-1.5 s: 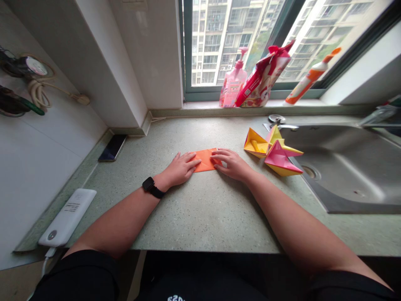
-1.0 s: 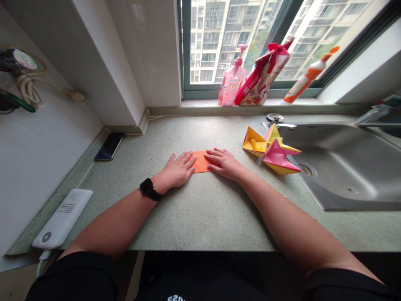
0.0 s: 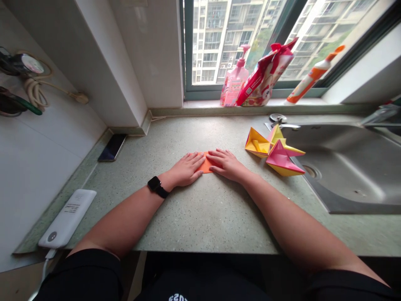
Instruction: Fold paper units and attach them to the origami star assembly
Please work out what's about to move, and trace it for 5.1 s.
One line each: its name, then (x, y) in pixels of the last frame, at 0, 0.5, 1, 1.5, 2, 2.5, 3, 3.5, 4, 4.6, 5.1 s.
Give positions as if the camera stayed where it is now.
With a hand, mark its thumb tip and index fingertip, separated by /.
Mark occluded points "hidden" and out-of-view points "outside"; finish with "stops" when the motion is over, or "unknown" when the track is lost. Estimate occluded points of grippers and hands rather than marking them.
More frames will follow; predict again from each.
orange origami paper: (204, 163) (203, 162) (205, 161) (206, 161) (204, 161) (204, 162) (204, 162) (201, 160) (187, 149) (199, 158) (201, 160)
left hand: (204, 173)/(206, 159) (205, 170)/(205, 156) (202, 171)/(200, 156) (193, 173)/(189, 153) (194, 174)/(187, 152) (188, 158)/(186, 151) (188, 158)/(188, 155) (190, 157)/(186, 159) (191, 159)/(190, 162) (196, 176)/(195, 176) (196, 179)/(198, 182)
right hand: (209, 169)/(204, 157) (204, 170)/(203, 155) (208, 170)/(207, 153) (219, 169)/(216, 153) (212, 167)/(208, 167) (217, 172)/(211, 169) (217, 171)/(211, 171) (216, 167)/(211, 165) (218, 162)/(214, 145) (216, 167)/(210, 170) (221, 167)/(216, 169)

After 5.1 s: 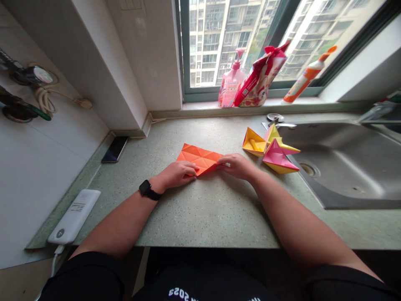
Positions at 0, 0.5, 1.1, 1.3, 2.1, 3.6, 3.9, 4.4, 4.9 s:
left hand: (195, 179)/(197, 181) (196, 178)/(204, 173) (198, 173)/(201, 174) (197, 173)/(200, 174) (196, 179)/(197, 179) (195, 179)/(196, 179) (195, 179)/(196, 179) (194, 175)/(198, 175) (179, 165)/(186, 166)
right hand: (219, 166)/(214, 168) (213, 162)/(210, 160) (210, 162)/(206, 163) (208, 169)/(204, 169) (207, 172)/(203, 173) (212, 159)/(212, 149) (216, 157)/(218, 143) (202, 174)/(197, 163) (202, 174)/(198, 163)

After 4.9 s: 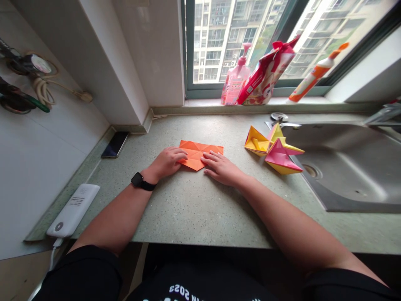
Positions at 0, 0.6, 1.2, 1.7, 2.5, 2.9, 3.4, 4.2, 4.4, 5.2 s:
left hand: (179, 162)/(187, 163) (189, 167)/(192, 166) (192, 162)/(194, 161) (196, 168)/(199, 171) (196, 182)/(200, 182) (195, 181)/(195, 180) (186, 167)/(184, 170) (191, 170)/(194, 169) (197, 179)/(200, 179) (176, 158)/(176, 155)
right hand: (203, 172)/(199, 161) (206, 173)/(202, 169) (206, 171)/(200, 165) stops

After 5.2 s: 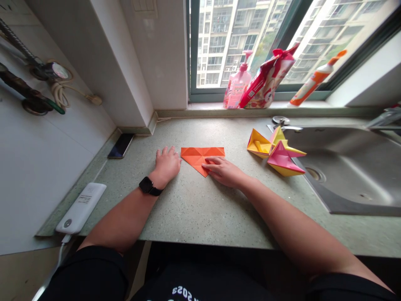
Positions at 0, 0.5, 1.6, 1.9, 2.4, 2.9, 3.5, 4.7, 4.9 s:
orange origami paper: (202, 158) (203, 156) (201, 154) (199, 160) (200, 167) (205, 170) (204, 169) (203, 165) (205, 165)
left hand: (180, 159)/(180, 156) (206, 181)/(208, 183) (189, 163)/(192, 159) (188, 161)/(189, 156) (194, 168)/(202, 169) (199, 181)/(204, 177) (188, 170)/(187, 175) (185, 161)/(192, 158) (193, 168)/(202, 167)
right hand: (209, 172)/(201, 169) (211, 172)/(201, 167) (216, 163)/(211, 156) (205, 181)/(195, 173) (217, 170)/(204, 166) (213, 173)/(208, 174) (217, 170)/(213, 172) (215, 162)/(211, 160) (215, 161)/(211, 159)

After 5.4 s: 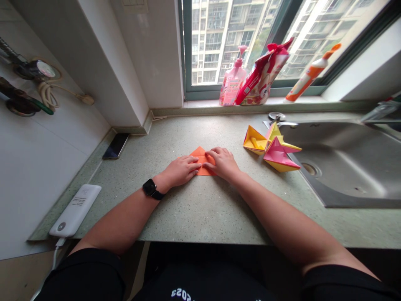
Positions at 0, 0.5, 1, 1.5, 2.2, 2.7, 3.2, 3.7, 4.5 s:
left hand: (198, 171)/(201, 170) (198, 172)/(201, 170) (197, 172)/(200, 170) (197, 172)/(200, 171) (185, 166)/(185, 170) (175, 163)/(174, 167) (197, 178)/(197, 174) (194, 175)/(196, 175) (180, 177)/(187, 171)
right hand: (204, 163)/(205, 158) (210, 165)/(214, 151) (221, 165)/(224, 151) (206, 167)/(201, 168) (203, 170)/(199, 168) (204, 171)/(200, 171) (205, 171)/(203, 171) (226, 166)/(231, 171) (207, 176)/(203, 172)

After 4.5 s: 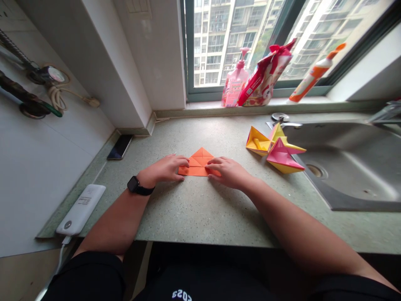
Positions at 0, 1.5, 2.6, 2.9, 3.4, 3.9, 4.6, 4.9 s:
left hand: (183, 178)/(189, 172) (191, 161)/(193, 157) (192, 171)/(198, 172) (194, 172)/(196, 175) (200, 185)/(204, 175) (195, 176)/(199, 177) (190, 171)/(192, 175) (190, 170)/(189, 171)
right hand: (209, 177)/(205, 173) (208, 164)/(211, 173) (209, 166)/(207, 167) (207, 172)/(207, 175) (207, 176)/(204, 180) (205, 175)/(202, 178) (215, 170)/(209, 172) (216, 168)/(209, 165)

